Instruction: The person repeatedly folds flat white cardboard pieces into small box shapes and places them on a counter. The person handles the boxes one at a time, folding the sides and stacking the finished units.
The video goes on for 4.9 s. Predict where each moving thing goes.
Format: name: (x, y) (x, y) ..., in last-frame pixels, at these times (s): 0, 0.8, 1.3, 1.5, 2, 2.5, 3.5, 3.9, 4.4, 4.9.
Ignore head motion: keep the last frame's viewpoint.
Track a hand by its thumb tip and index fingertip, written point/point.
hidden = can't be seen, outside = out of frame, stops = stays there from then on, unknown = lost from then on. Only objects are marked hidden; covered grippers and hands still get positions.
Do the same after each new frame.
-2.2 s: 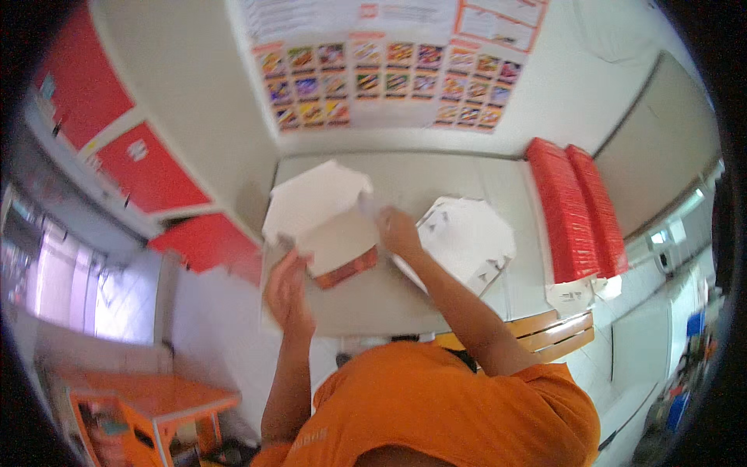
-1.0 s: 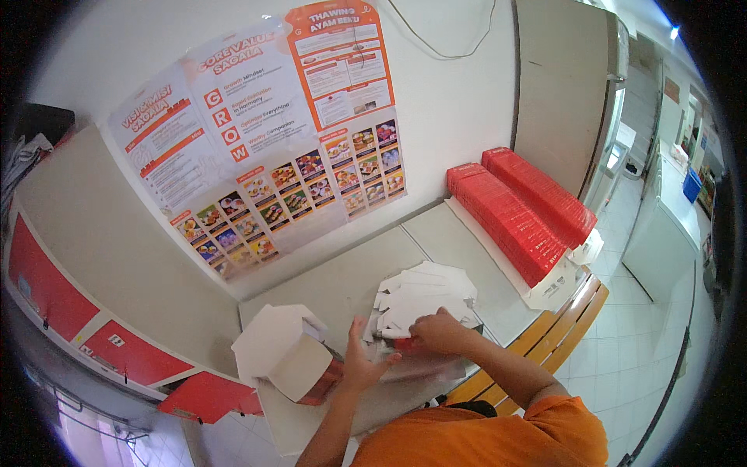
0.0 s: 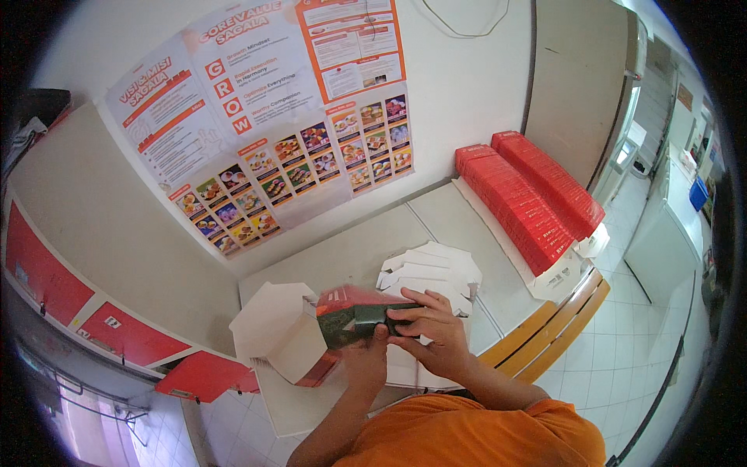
white, red and dark green cardboard food box: (364, 321) (410, 345) (384, 327) (391, 312) (364, 350) (333, 371) (394, 372) (382, 378) (395, 313) (351, 317)
left hand: (373, 320)/(367, 310) (401, 359)/(386, 336) (413, 365)/(410, 354) (416, 385)/(416, 368) (361, 347)/(363, 331) (373, 366)/(364, 348) (379, 381)/(376, 379) (372, 372)/(370, 350) (367, 356)/(347, 329) (325, 375)/(307, 358)
right hand: (397, 342)/(403, 336) (429, 326)/(431, 308) (426, 308)/(430, 278) (466, 266)/(459, 249) (409, 365)/(396, 335) (379, 366)/(368, 338) (413, 366)/(399, 330) (393, 372)/(385, 352) (418, 359)/(430, 346) (350, 307)/(353, 281)

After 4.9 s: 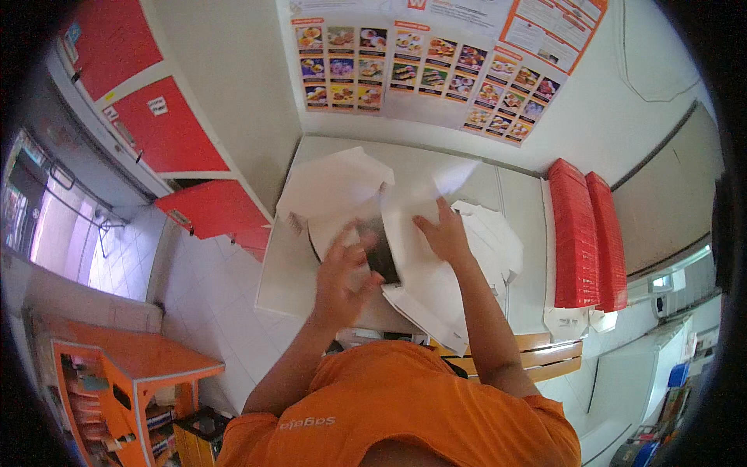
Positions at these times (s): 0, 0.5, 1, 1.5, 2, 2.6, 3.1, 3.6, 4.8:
white, red and dark green cardboard food box: (414, 228) (360, 172) (342, 198) (335, 207) stops
white, red and dark green cardboard food box: (434, 306) (434, 306) (434, 306) (434, 306) (453, 279) (467, 266) (501, 259) (514, 252) (480, 308)
left hand: (381, 270)/(371, 242) (321, 241)/(316, 226) (316, 241)/(309, 219) (308, 246)/(321, 229) (334, 390)/(348, 380) (428, 313)/(440, 289) (443, 281)/(439, 259) (442, 229)/(444, 224) (452, 302)/(453, 279)
right hand: (419, 219)/(435, 197) (377, 203)/(390, 184) (382, 203)/(386, 191) (372, 200)/(379, 197) (411, 324)/(420, 311) (442, 265)/(447, 262) (488, 299)/(486, 296) (452, 291)/(467, 278) (463, 307)/(469, 290)

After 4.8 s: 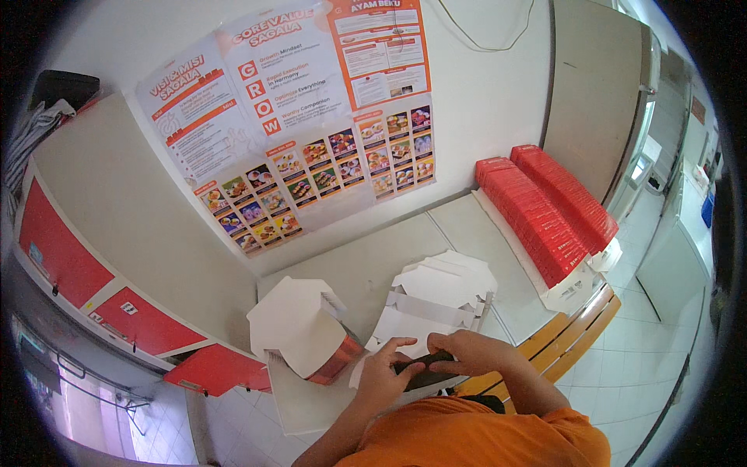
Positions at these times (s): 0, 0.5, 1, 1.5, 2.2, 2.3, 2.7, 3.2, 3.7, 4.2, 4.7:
white, red and dark green cardboard food box: (418, 371) (425, 319) (401, 351) (399, 341) (409, 371) (409, 378) (418, 363) (372, 317) (305, 293) (304, 311) (304, 323)
left hand: (423, 365)/(414, 347) (440, 395)/(445, 385) (388, 341)/(391, 328) (395, 350)/(402, 339) (390, 366)/(384, 343) (391, 369)/(384, 343) (416, 370)/(394, 338) (372, 380)/(346, 353) (295, 361)/(285, 351) (296, 364)/(284, 351) (296, 369)/(295, 354)
right hand: (435, 364)/(433, 348) (498, 270)/(491, 262) (433, 379)/(416, 342) (413, 361)/(407, 333) (420, 368)/(414, 348) (419, 373)/(412, 354) (427, 369)/(427, 358) (385, 317)/(387, 300) (332, 312)/(334, 286) (339, 308)/(336, 292) (332, 305)/(335, 300)

